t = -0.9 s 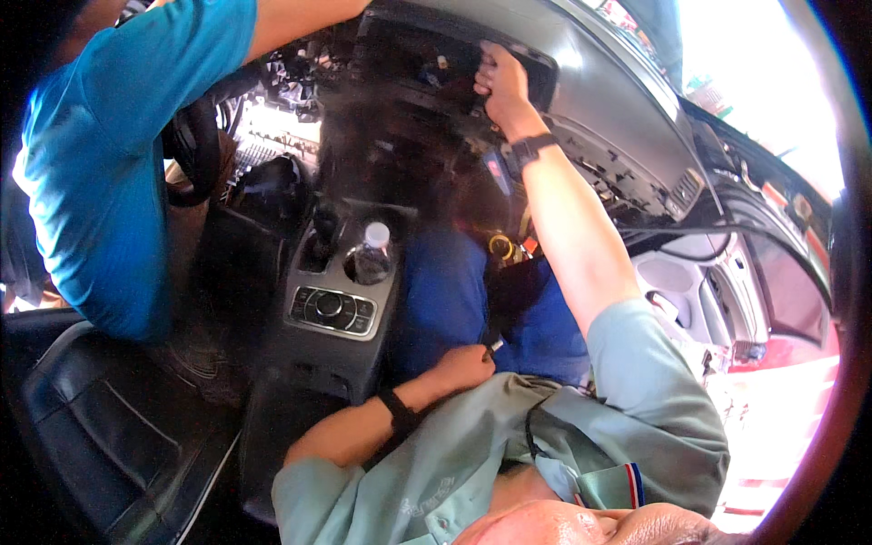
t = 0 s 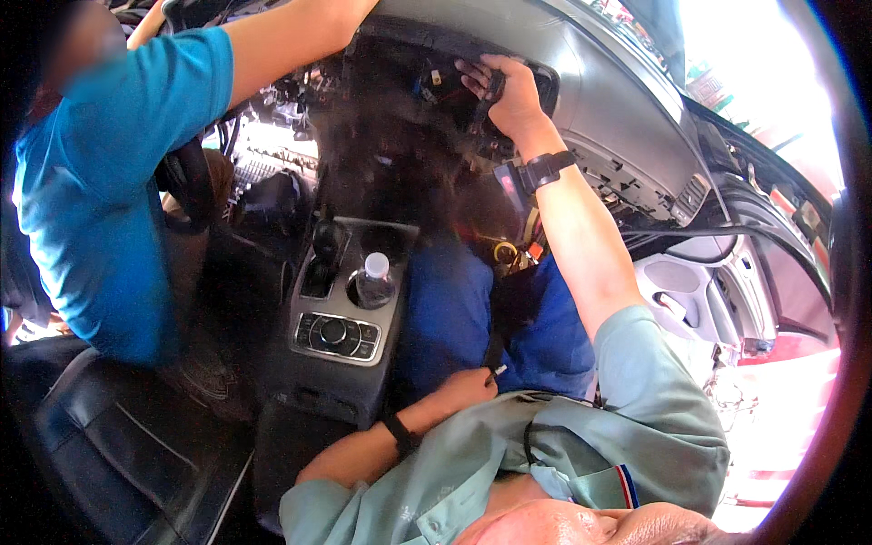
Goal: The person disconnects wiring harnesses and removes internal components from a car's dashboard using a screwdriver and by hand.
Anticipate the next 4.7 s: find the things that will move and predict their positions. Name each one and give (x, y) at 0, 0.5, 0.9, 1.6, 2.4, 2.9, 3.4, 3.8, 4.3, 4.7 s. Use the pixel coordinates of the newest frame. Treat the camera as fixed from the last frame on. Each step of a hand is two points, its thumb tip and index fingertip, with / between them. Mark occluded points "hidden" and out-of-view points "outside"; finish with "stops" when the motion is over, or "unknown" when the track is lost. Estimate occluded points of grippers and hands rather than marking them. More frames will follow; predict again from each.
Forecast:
small metal-tipped screwdriver: (496, 372) (493, 374) (495, 375) (497, 377) (492, 395) (498, 401) (499, 399) stops
left hand: (495, 384)/(486, 383) (491, 385)/(482, 386) (493, 385)/(484, 385) (493, 390)/(483, 390) (488, 408)/(477, 403) (490, 413)/(481, 410) (490, 411)/(482, 405) stops
right hand: (489, 55)/(482, 52) (486, 60)/(478, 45) (489, 63)/(485, 49) (472, 139)/(493, 115) (471, 157)/(485, 122) (481, 156)/(493, 123) (477, 150)/(489, 120) (420, 151)/(413, 133) (425, 73)/(423, 61) (421, 69)/(430, 53)

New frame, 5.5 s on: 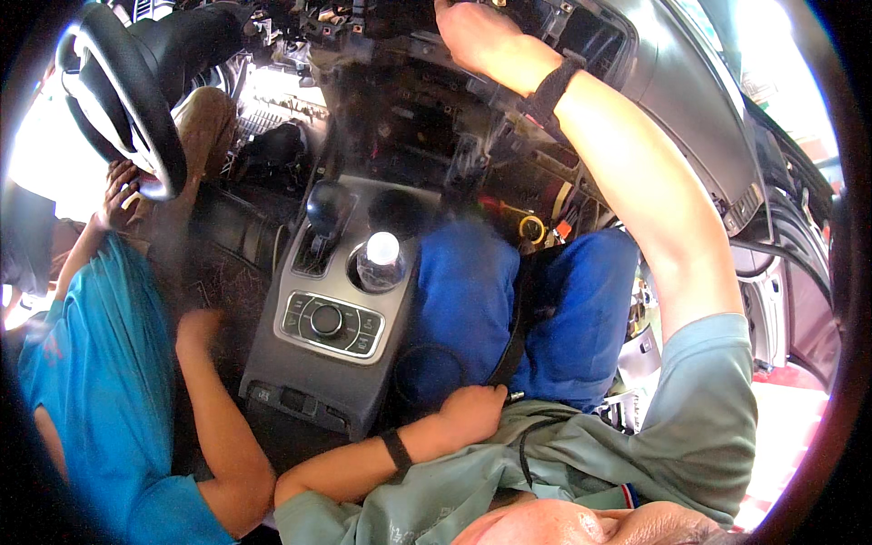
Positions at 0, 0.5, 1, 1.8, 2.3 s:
left hand: (495, 408)/(493, 400) (501, 405)/(496, 398) (498, 405)/(497, 396) (501, 391)/(498, 387) (501, 391)/(496, 388)
right hand: (455, 27)/(441, 9) (459, 49)/(447, 37) (461, 54)/(459, 40) (471, 69)/(480, 73) (470, 72)/(480, 74)

